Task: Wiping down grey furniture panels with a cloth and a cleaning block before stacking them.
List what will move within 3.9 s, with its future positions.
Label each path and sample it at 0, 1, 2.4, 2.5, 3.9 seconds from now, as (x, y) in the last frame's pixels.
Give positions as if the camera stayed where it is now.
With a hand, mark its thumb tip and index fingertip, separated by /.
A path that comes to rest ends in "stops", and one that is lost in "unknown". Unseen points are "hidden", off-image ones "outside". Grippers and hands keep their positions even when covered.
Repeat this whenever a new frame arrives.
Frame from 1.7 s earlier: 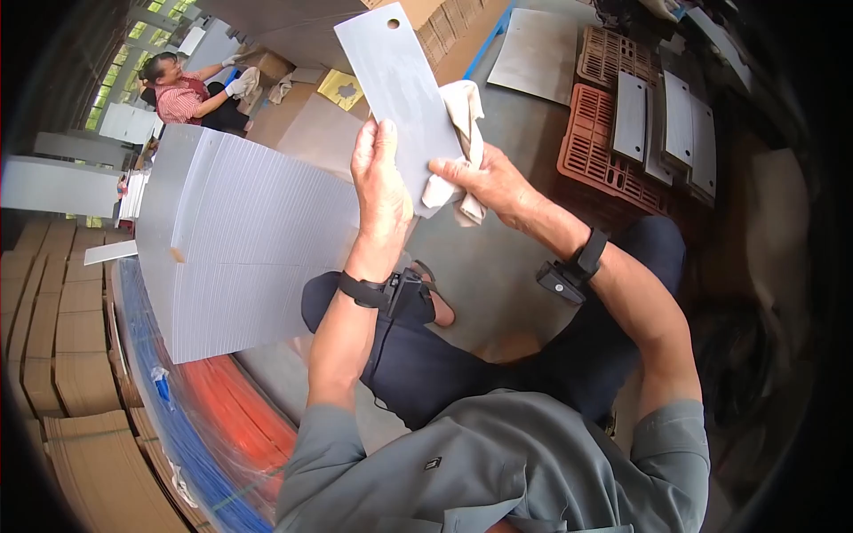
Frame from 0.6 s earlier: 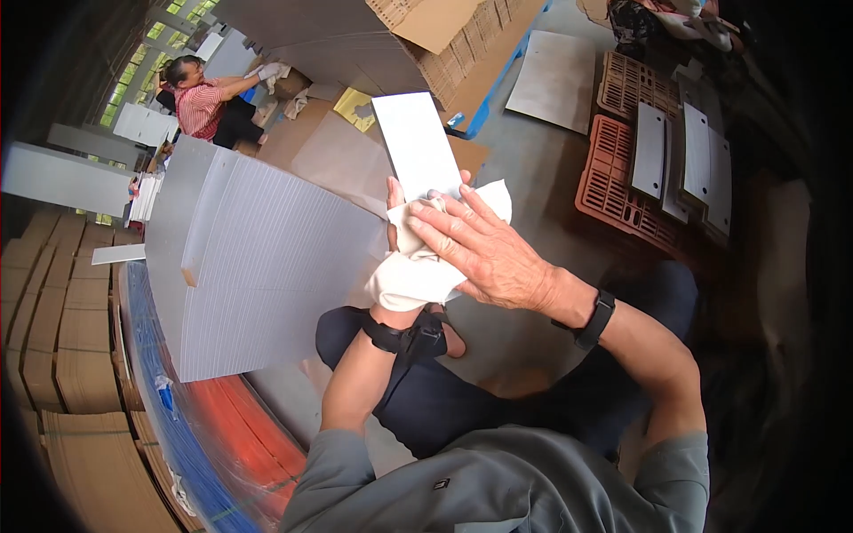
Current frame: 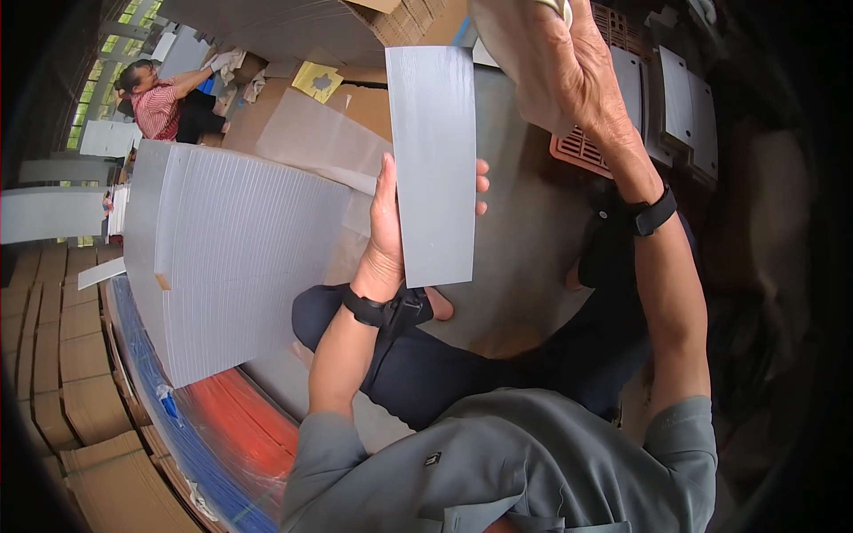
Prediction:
grey panel with two holes: (435, 163) (324, 146) (322, 131) (324, 131) (385, 166)
off-white wiping cloth: (522, 60) (458, 177) (378, 181) (379, 176) (489, 214)
left hand: (381, 154)/(458, 143) (277, 162)/(345, 113) (280, 153)/(340, 101) (291, 150)/(351, 101) (408, 175)/(353, 147)
right hand: (530, 20)/outside (474, 183)/(472, 159) (395, 219)/(387, 193) (391, 220)/(383, 197) (422, 154)/(427, 169)

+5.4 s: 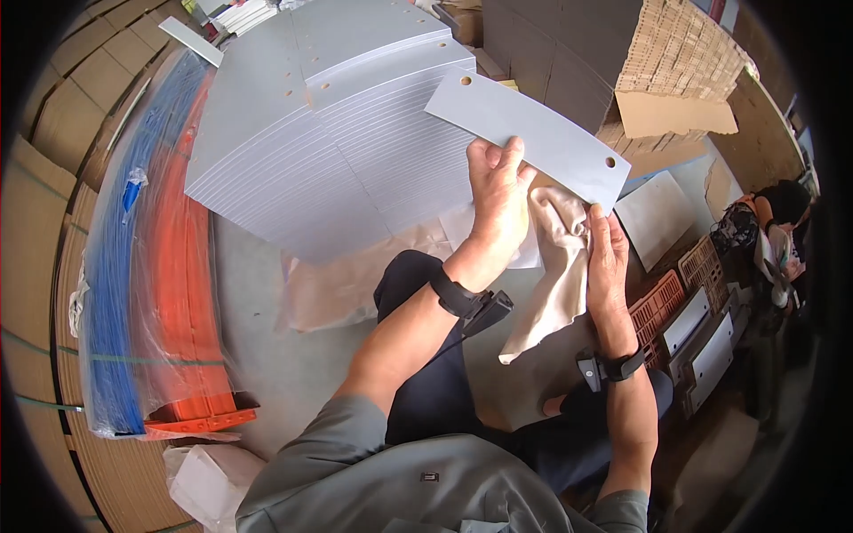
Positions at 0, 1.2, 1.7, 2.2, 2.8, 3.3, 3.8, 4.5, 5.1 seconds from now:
grey panel with two holes: (530, 137) (388, 70) (394, 59) stops
grey panel with two holes: (686, 321) (686, 321) (686, 321) (694, 326) (686, 325) (664, 301) (606, 263) (630, 317) (619, 247)
off-white wiping cloth: (554, 266) (502, 133) (529, 188) (635, 348) (629, 361) (636, 359) (614, 380) (687, 291) (585, 320)
left hand: (517, 142)/(506, 137) (397, 102)/(402, 101) (449, 113)/(451, 109) (587, 168)/(588, 165) (618, 224)/(617, 224) (623, 252)/(607, 255) (602, 228)/(624, 256) (614, 276)/(631, 305) (600, 216)/(622, 230)
right hand: (599, 210)/(579, 212) (491, 61)/(500, 78) (547, 143)/(547, 145) (660, 332)/(677, 336) (657, 362)/(670, 359) (643, 335)/(654, 335) (648, 335)/(648, 328) (727, 279)/(711, 275) (548, 330)/(555, 325)

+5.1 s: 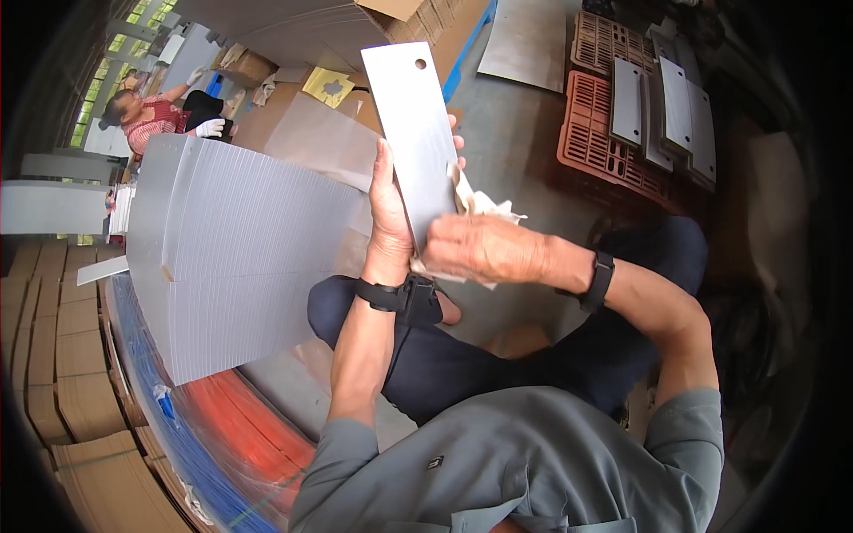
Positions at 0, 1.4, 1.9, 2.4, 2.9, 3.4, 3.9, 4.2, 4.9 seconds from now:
grey panel with two holes: (416, 144) (419, 122) (423, 135) (510, 167) (460, 172) (506, 194) (495, 198) (490, 202) (377, 175)
off-white wiping cloth: (477, 220) (472, 249) (543, 130) (523, 131) (498, 152) (544, 117) (564, 105) (502, 158) (527, 243)
left hand: (379, 138)/(431, 113) (357, 128)/(413, 92) (362, 135)/(411, 108) (455, 163)/(464, 153) (410, 150)/(476, 144) (452, 179)/(509, 174) (437, 165)/(501, 162) (436, 157)/(475, 148) (345, 141)/(407, 103)
right hand: (449, 262)/(450, 253) (469, 319)/(454, 312) (545, 93)/(534, 100) (478, 124)/(485, 106) (498, 138)/(499, 114) (495, 83)/(515, 75) (574, 26)/(566, 16) (459, 163)/(462, 147) (492, 239)/(489, 219)

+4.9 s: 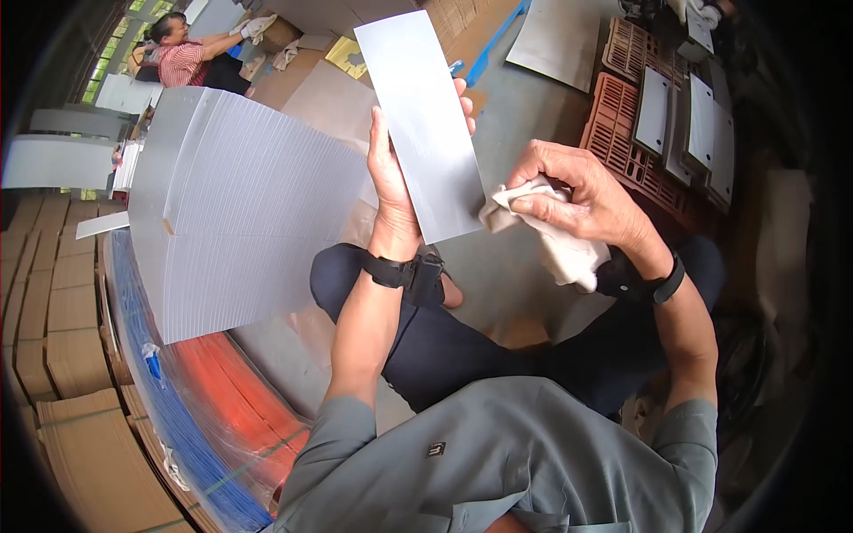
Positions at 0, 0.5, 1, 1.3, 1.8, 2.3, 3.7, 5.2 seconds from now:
grey panel with two holes: (422, 125) (498, 159) (407, 136) (444, 113) (432, 132) (293, 154) (192, 157) (191, 155)
off-white wiping cloth: (549, 229) (521, 121) (549, 225) (624, 132) (619, 123) stops
left hand: (372, 105)/(439, 76) (450, 122)/(494, 115) (373, 116)/(412, 99) (472, 138)/(418, 92) (484, 130)/(401, 98) (291, 137)/(302, 121) (192, 314)/(183, 314) (172, 335)/(168, 333)
right hand: (513, 221)/(511, 201) (472, 97)/(481, 79) (492, 228)/(510, 218) (598, 102)/(615, 80) (485, 156)/(478, 118) (457, 117)/(452, 100) (235, 76)/(248, 62) (232, 70)/(240, 64)

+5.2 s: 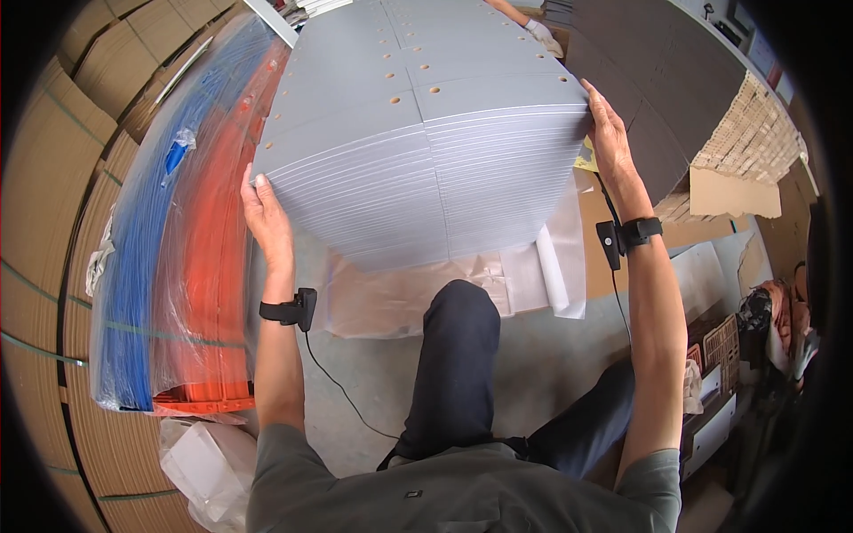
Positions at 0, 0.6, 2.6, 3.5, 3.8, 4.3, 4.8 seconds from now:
left hand: (259, 178)/(249, 166) (273, 182)/(248, 168) (285, 179)/(255, 163) (266, 179)/(253, 164) (249, 177)/(256, 157) (251, 178)/(254, 162) (261, 191)/(268, 185)
right hand: (594, 95)/(580, 86) (577, 117)/(584, 99) (418, 145)/(435, 91) (439, 131)/(445, 92) (586, 111)/(607, 99) (582, 128)/(596, 116) (589, 134)/(595, 130)

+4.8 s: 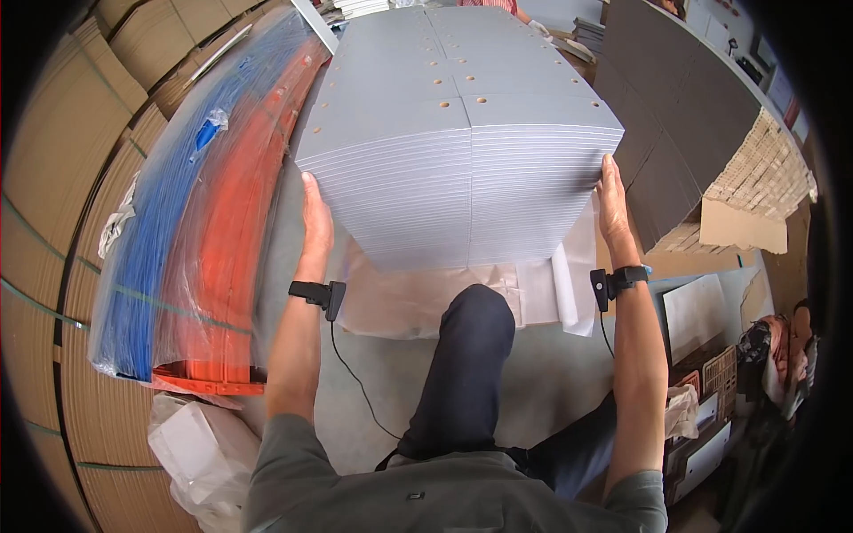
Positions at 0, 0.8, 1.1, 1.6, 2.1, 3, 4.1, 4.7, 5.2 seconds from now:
off-white wiping cloth: (681, 412) (681, 412) (681, 412) (681, 412) (681, 412) (686, 403) (690, 498) (691, 489) (681, 515)
left hand: (303, 172)/(306, 169) (291, 117)/(321, 122) (302, 111)/(326, 117) (295, 114)/(328, 120) (274, 184)/(275, 172) (530, 370)/(545, 354) (672, 431)/(673, 410) (665, 421)/(670, 398) (685, 446)/(680, 426)
right hand: (618, 159)/(622, 157) (554, 166)/(544, 175) (550, 167)/(542, 178) (522, 168)/(509, 177) (538, 278)/(536, 275) (664, 409)/(667, 401) (640, 492)/(655, 477) (642, 493)/(659, 470) (637, 499)/(652, 482)

